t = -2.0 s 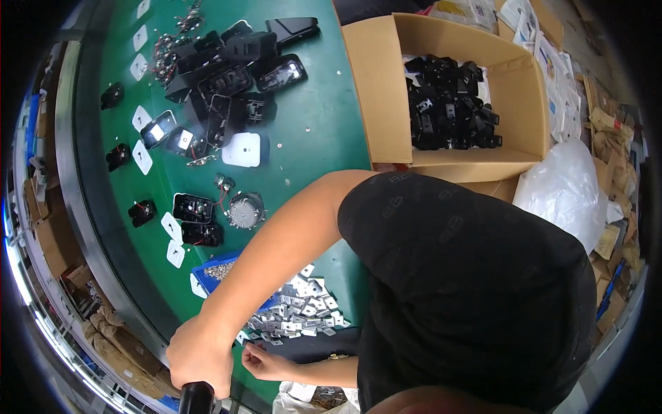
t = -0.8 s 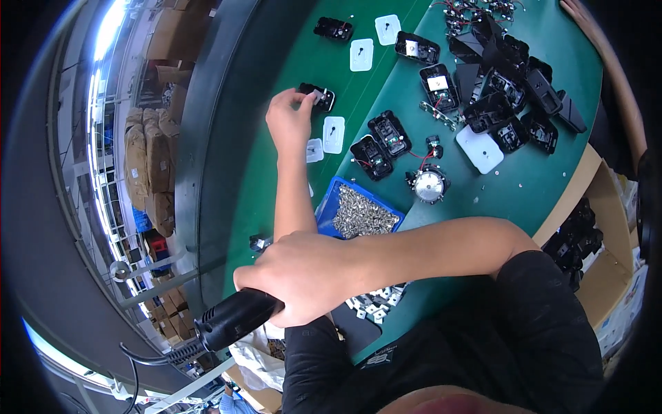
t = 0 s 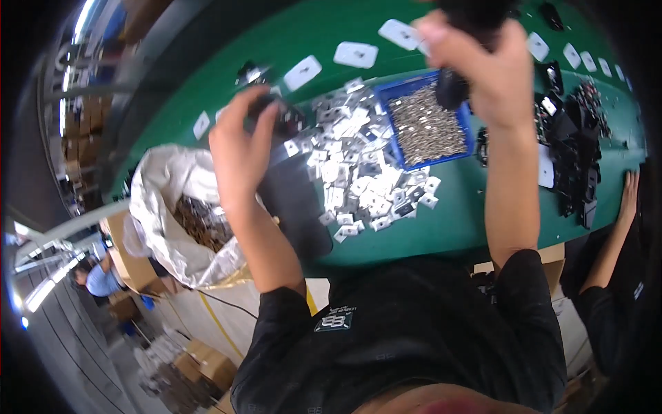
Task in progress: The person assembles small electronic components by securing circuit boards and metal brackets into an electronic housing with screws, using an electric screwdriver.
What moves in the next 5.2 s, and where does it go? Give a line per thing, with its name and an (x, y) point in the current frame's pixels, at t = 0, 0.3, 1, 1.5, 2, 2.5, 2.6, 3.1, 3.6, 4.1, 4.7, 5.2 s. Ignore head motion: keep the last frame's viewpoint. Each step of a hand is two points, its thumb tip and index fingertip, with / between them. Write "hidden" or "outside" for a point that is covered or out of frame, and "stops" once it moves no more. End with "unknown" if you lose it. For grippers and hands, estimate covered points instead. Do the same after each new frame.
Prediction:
black electric screwdriver: (465, 41) (513, 77) (538, 135) (526, 122) (527, 131) (499, 160) (481, 168) (373, 199) (299, 193) (250, 197) (258, 187) (261, 187)
black electronic housing: (280, 117) (298, 199) (289, 202) (289, 202) (289, 202) (289, 202) (289, 202) (289, 202) (290, 203) (291, 203) (297, 199) (297, 196)
small silver screw: hidden hidden hidden (437, 129) (435, 137) (410, 161) (404, 164) (356, 182) (283, 200) (248, 203) hidden hidden
left hand: (276, 109)/(267, 93) (294, 194)/(291, 178) (435, 153)/(428, 134) (435, 135)/(435, 119) (433, 142)/(432, 127) (409, 168)/(409, 155) (401, 172)/(400, 159) (357, 186)/(349, 178) (313, 217)/(270, 175) (312, 223)/(282, 174) (319, 218)/(292, 171) (317, 213)/(290, 170)
right hand: (423, 31)/outside (564, 48)/outside unknown

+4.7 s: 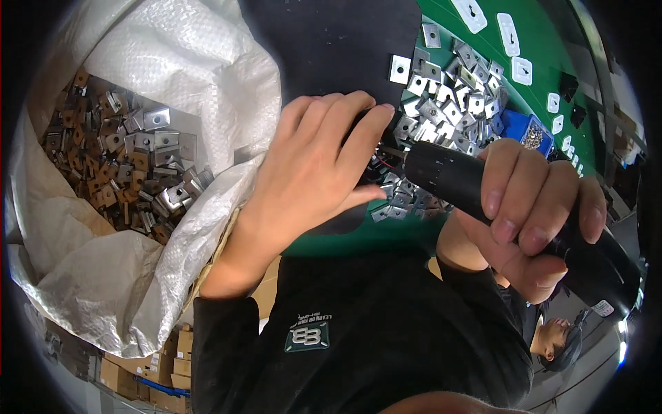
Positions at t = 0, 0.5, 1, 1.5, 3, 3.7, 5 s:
black electric screwdriver: (517, 204) (518, 206) (513, 209) (543, 248) (593, 202) (628, 209) (582, 211)
black electronic housing: (376, 155) (380, 151) (378, 150) (376, 145) (358, 131) (527, 23) hidden
black electronic housing: hidden hidden hidden hidden (569, 81) (569, 81) (353, 152)
silver metal bracket: hidden (380, 135) (378, 134) (377, 133) (364, 115) (525, 19) hidden
left hand: (377, 187)/(388, 106) (371, 176)/(391, 104) (372, 172)/(390, 104) (372, 163)/(395, 106) (353, 148)/(359, 77) (508, 31)/(527, 3) (329, 159)/(352, 90)
right hand: (534, 308)/(590, 243) (534, 304)/(590, 247) (515, 292)/(559, 256) (545, 314)/(610, 231) (593, 188)/(607, 173) (601, 235)/(628, 198) (625, 214)/(631, 175)

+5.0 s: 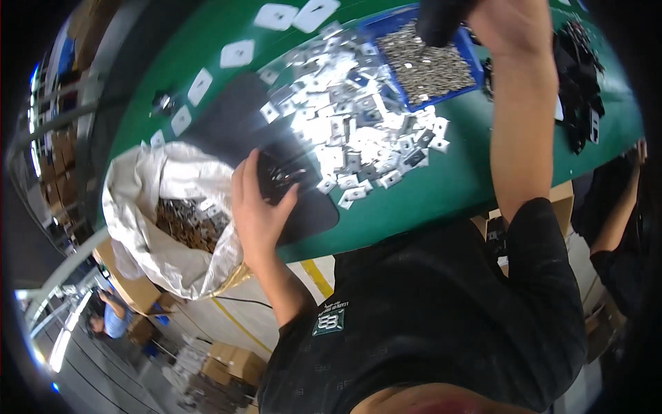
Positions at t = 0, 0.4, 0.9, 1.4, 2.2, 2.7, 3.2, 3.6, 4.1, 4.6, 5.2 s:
black electric screwdriver: (443, 19) (436, 7) (433, 10) (435, 7) (442, 45) (458, 95) (453, 98) (415, 112) (303, 131) (260, 153) (258, 169)
black electronic housing: (279, 178) (283, 177) (287, 176) (291, 175) (295, 176) (294, 175) (294, 175) (294, 175) (305, 173) (308, 168) (312, 167)
silver metal bracket: hidden hidden (325, 129) (276, 180) (293, 170) (290, 170) (290, 170) (290, 170) (300, 165) (301, 162) (277, 129)
left hand: (288, 187)/(253, 151) (325, 151)/(300, 132) (329, 137)/(319, 127) (278, 187)/(265, 185) (296, 174)/(283, 151) (398, 147)/(379, 114) (396, 139)/(382, 130) (388, 167)/(357, 129) (322, 192)/(282, 145) (326, 182)/(290, 142) (326, 181)/(293, 140)

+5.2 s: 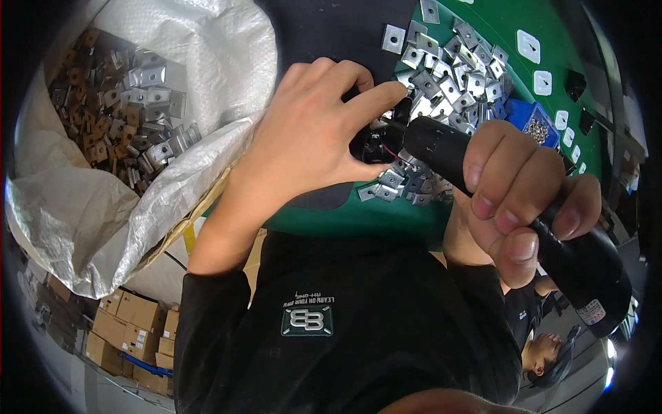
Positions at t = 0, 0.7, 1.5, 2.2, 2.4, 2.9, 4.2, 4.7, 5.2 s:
black electric screwdriver: (512, 191) (582, 224) (602, 187) hidden hidden hidden (601, 339) (586, 295) (595, 294)
black electronic housing: (379, 132) (457, 31) outside stops
silver metal bracket: (428, 81) (495, 29) hidden hidden hidden hidden hidden hidden hidden
left hand: (376, 158)/(397, 92) (482, 83)/(526, 11) (461, 18)/(481, 2) (504, 182)/(512, 185) (491, 242)/(501, 241) (467, 224)/(471, 223) (460, 207)/(464, 203) (488, 230)/(496, 211) (489, 219)/(492, 201)
right hand: (507, 257)/(567, 231) (598, 287)/(631, 249) unknown

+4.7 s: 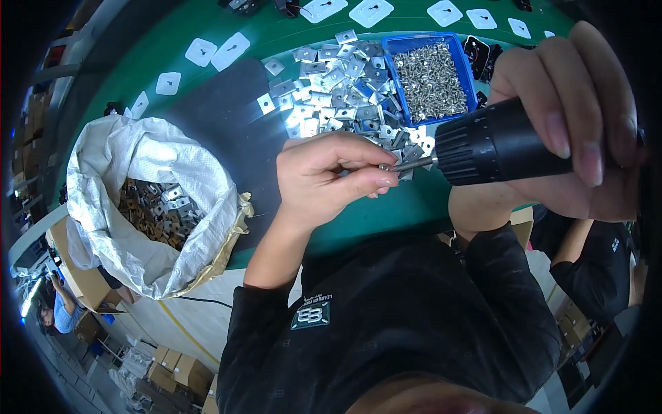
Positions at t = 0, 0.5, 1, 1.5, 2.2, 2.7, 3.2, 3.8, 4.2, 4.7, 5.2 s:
black electric screwdriver: (528, 137) (536, 117) (523, 110) (535, 116) (547, 92) (559, 100) (558, 100) (562, 108) (551, 64) hidden (616, 106)
small silver screw: (384, 168) (385, 164) (386, 160) (390, 157) hidden hidden (389, 150) (390, 155) hidden hidden hidden
left hand: (392, 175)/(386, 155) (385, 166)/(376, 150) (392, 164)/(376, 142) (399, 161)/(387, 135) (399, 145)/(388, 130) (404, 156)/(389, 128) (394, 147)/(392, 124) (393, 151)/(390, 131) (383, 145)/(357, 93) (474, 72)/(486, 35) (439, 13)/outside
right hand: (615, 200)/(611, 146) (622, 163)/(603, 107) (625, 136)/(580, 26) unknown

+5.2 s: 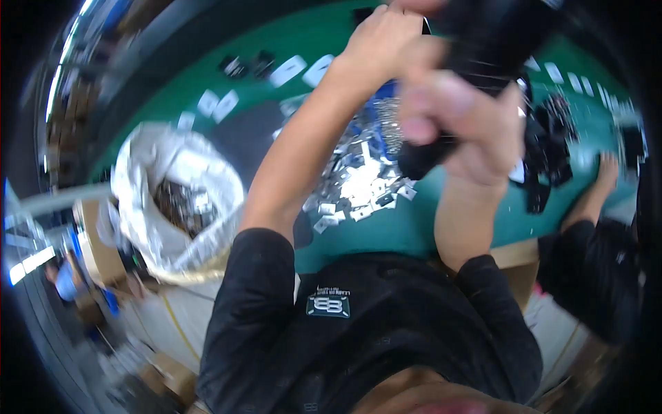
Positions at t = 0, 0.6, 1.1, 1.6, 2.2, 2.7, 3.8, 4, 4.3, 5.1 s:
black electric screwdriver: (481, 72) (447, 83) (442, 84) (440, 94) (429, 101) (419, 100) (294, 119) (287, 126) (286, 129) (325, 90)
black electronic housing: hidden hidden (281, 178) (281, 178) (280, 177) (286, 171) (297, 176) (300, 175) (302, 176) (294, 168)
silver metal bracket: (277, 141) (277, 141) (280, 140) (256, 155) (272, 178) (283, 167) (289, 169) (291, 169) (293, 171) (286, 164)
left hand: (414, 59)/(419, 31) (289, 155)/(264, 134) (284, 143)/(274, 131) (262, 160)/(253, 161) (274, 181)/(267, 182) (278, 168)/(268, 154) (309, 186)/(279, 150) (310, 186)/(281, 149) (310, 187)/(283, 150) (306, 180)/(279, 145)
right hand: (437, 82)/(404, 81) (440, 49)/outside (442, 49)/outside (462, 46)/(445, 54) (441, 49)/(436, 56) (440, 52)/(417, 57) (280, 109)/(281, 50) (272, 121)/(277, 60) (272, 127)/(278, 68) (296, 96)/(320, 22)

